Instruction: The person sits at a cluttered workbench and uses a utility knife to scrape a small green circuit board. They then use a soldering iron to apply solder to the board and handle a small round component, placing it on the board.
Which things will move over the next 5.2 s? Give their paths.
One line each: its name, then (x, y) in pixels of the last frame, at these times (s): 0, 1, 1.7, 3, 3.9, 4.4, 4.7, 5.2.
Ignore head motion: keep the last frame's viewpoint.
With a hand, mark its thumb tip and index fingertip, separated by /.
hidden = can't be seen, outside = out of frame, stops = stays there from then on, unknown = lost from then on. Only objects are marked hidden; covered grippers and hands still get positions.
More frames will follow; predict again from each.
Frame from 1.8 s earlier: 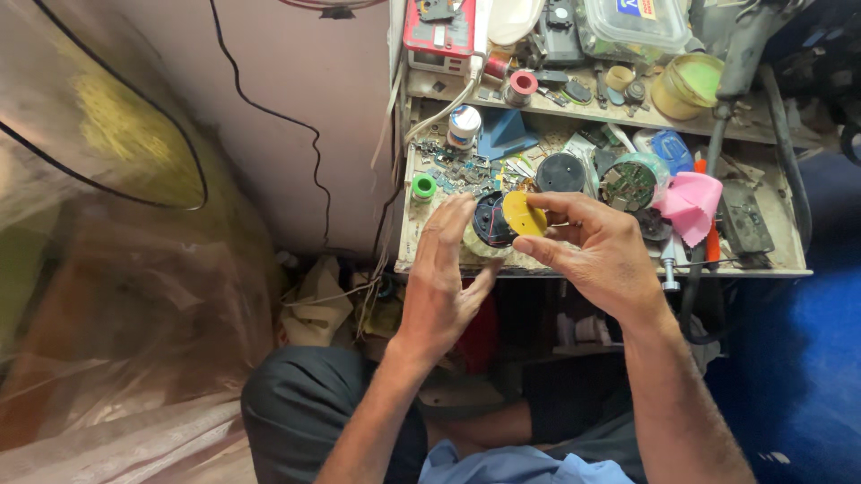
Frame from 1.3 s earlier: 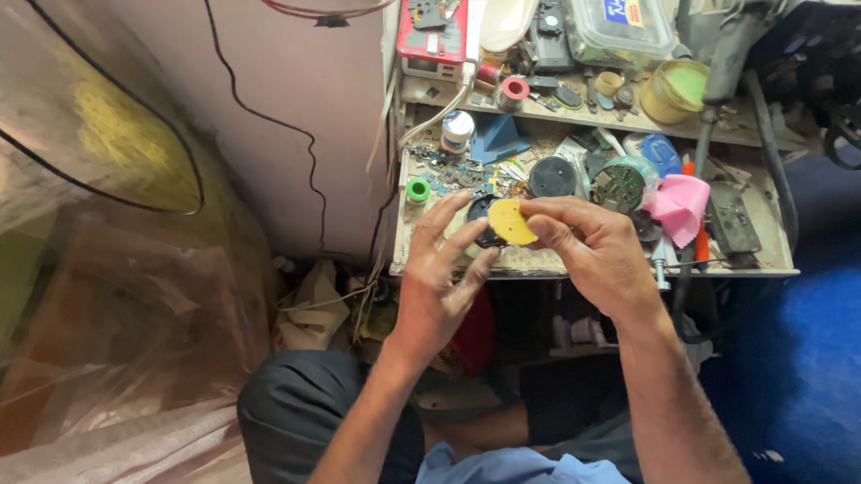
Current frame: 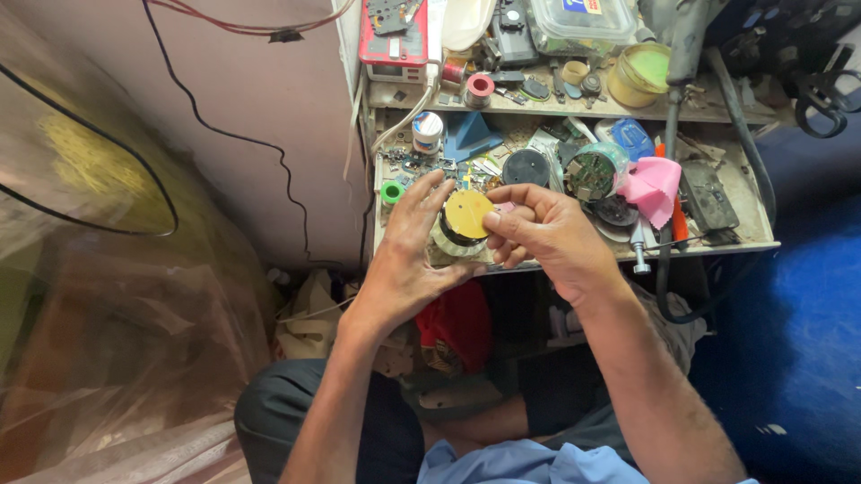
round green circuit board with yellow back: (468, 214) (472, 212) (462, 217) (456, 219) (474, 181) (474, 192) stops
left hand: (475, 271)/(451, 182) (483, 253)/(450, 190) (476, 249)/(443, 193) (468, 250)/(442, 189) (446, 199)/(436, 163) (456, 182)/(463, 169) (436, 180)/(432, 160) (445, 237)/(432, 206)
right hand: (495, 216)/(488, 201) (491, 215)/(490, 202) (482, 224)/(486, 199) (484, 222)/(478, 206) (483, 211)/(478, 202) (502, 197)/(492, 177) (497, 201)/(489, 190) (499, 204)/(492, 180)

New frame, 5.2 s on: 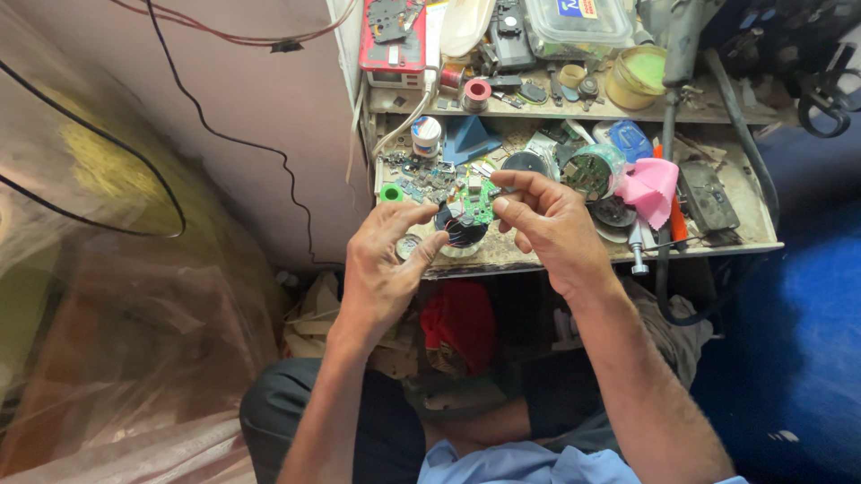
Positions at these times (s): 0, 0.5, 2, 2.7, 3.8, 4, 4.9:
round green circuit board with yellow back: (475, 199) (478, 196) (463, 199) (465, 200) (469, 193) (466, 195) (438, 187)
left hand: (445, 238)/(433, 208) (465, 247)/(440, 201) (445, 238)/(432, 197) (447, 237)/(432, 195) (430, 214)/(418, 183) (435, 217)/(422, 183) (423, 200)/(391, 165)
right hand: (500, 206)/(493, 182) (501, 205)/(498, 175) (485, 209)/(483, 182) (488, 207)/(487, 184) (488, 210)/(493, 191) (487, 211)/(494, 195) (443, 243)/(461, 224)

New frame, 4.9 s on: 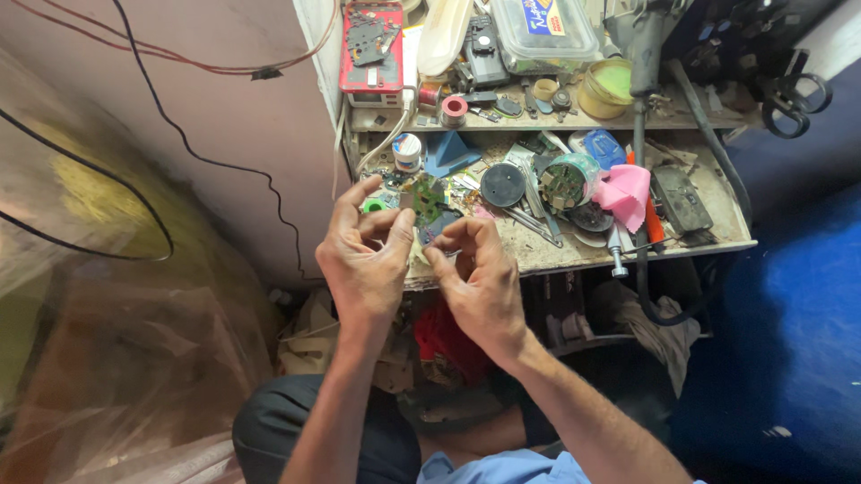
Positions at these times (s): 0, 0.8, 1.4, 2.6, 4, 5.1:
round green circuit board with yellow back: (422, 200) (421, 214) (426, 222) (418, 212) (424, 214) (416, 215)
left hand: (409, 214)/(377, 181) (406, 225)/(365, 171) (407, 228)/(391, 176) (414, 223)/(398, 191) (412, 222)/(401, 187) (390, 218)/(391, 197)
right hand: (430, 254)/(447, 236) (447, 228)/(448, 213) (449, 221)/(453, 214) (451, 225)/(454, 215) (456, 229)/(455, 218) (443, 234)/(446, 195)

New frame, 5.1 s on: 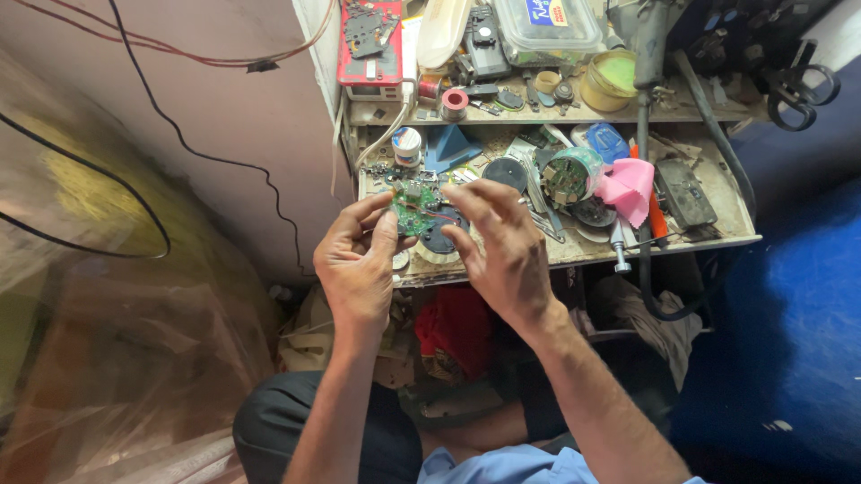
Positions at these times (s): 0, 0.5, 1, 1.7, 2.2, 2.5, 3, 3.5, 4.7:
round green circuit board with yellow back: (416, 210) (414, 211) (435, 217) (444, 220) (447, 218) (441, 217) (433, 208) stops
left hand: (390, 213)/(390, 192) (396, 217)/(386, 189) (417, 222)/(416, 196) (411, 233)/(413, 210) (418, 240)/(418, 212) (416, 235)/(410, 209) (414, 214)/(406, 196) (409, 199)/(404, 180) (408, 202)/(404, 184)
right hand: (443, 230)/(446, 189) (443, 229)/(445, 215) (458, 227)/(452, 196) (471, 221)/(463, 197) (473, 220)/(468, 197) (468, 224)/(464, 197) (456, 233)/(465, 201) (444, 240)/(449, 215) (442, 239)/(446, 226)

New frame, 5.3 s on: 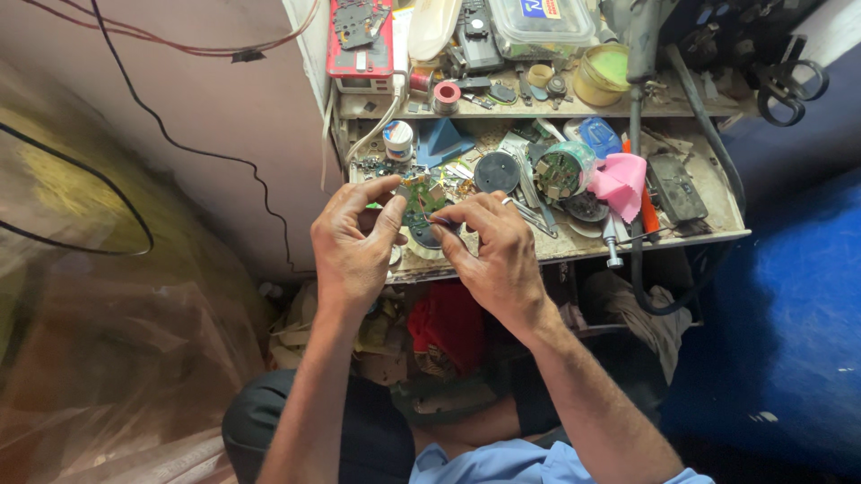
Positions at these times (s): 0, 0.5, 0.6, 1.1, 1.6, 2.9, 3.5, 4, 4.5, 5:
round green circuit board with yellow back: (422, 202) (426, 203) (426, 203) (425, 207) (419, 203) (426, 213) (429, 215) stops
left hand: (400, 199)/(398, 179) (404, 198)/(405, 176) (404, 198)/(406, 176) (405, 196)/(406, 181) (398, 200)/(387, 170) (409, 195)/(422, 175) (423, 191)/(432, 174) (428, 194)/(435, 172) (424, 191)/(417, 160) (442, 247)/(402, 171)
right hand: (436, 232)/(438, 218) (434, 229)/(438, 214) (434, 229)/(438, 213) (435, 227)/(438, 211) (436, 224)/(442, 210) (446, 225)/(449, 206) (450, 224)/(452, 212) (457, 229)/(463, 206) (456, 230)/(462, 218) (473, 239)/(472, 214)

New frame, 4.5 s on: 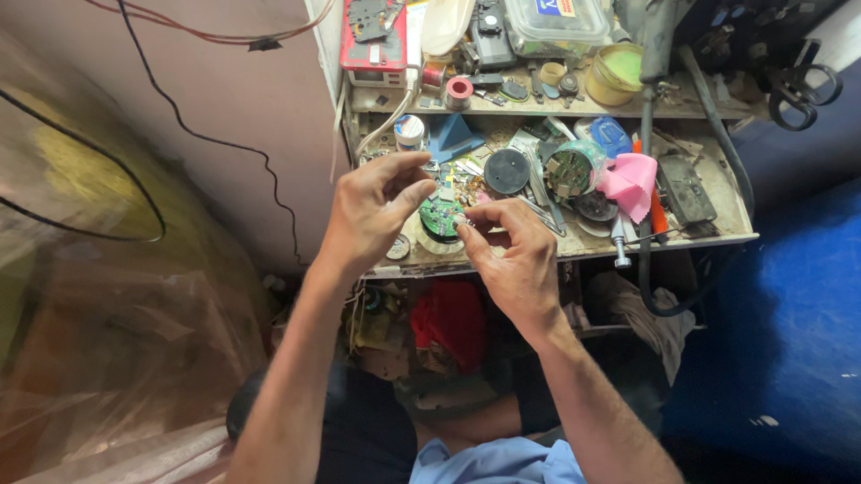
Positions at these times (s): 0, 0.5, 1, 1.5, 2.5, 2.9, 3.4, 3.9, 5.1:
round green circuit board with yellow back: (441, 212) (441, 214) (439, 212) (433, 208) (435, 208) (443, 204) (443, 203) (448, 205) (418, 227)
left hand: (432, 187)/(426, 155) (449, 243)/(411, 166) (442, 245)/(408, 163) (440, 242)/(397, 159) (444, 241)/(397, 162) (453, 241)/(409, 166) (427, 235)/(397, 195) (481, 250)/(450, 236) (441, 305)/(426, 298)
right hand: (463, 226)/(469, 214) (480, 236)/(480, 211) (453, 236)/(457, 221) (458, 234)/(460, 222) (481, 226)/(478, 202) (470, 208)/(474, 187) (471, 201)/(469, 184) (475, 204)/(475, 188) (440, 224)/(438, 206)

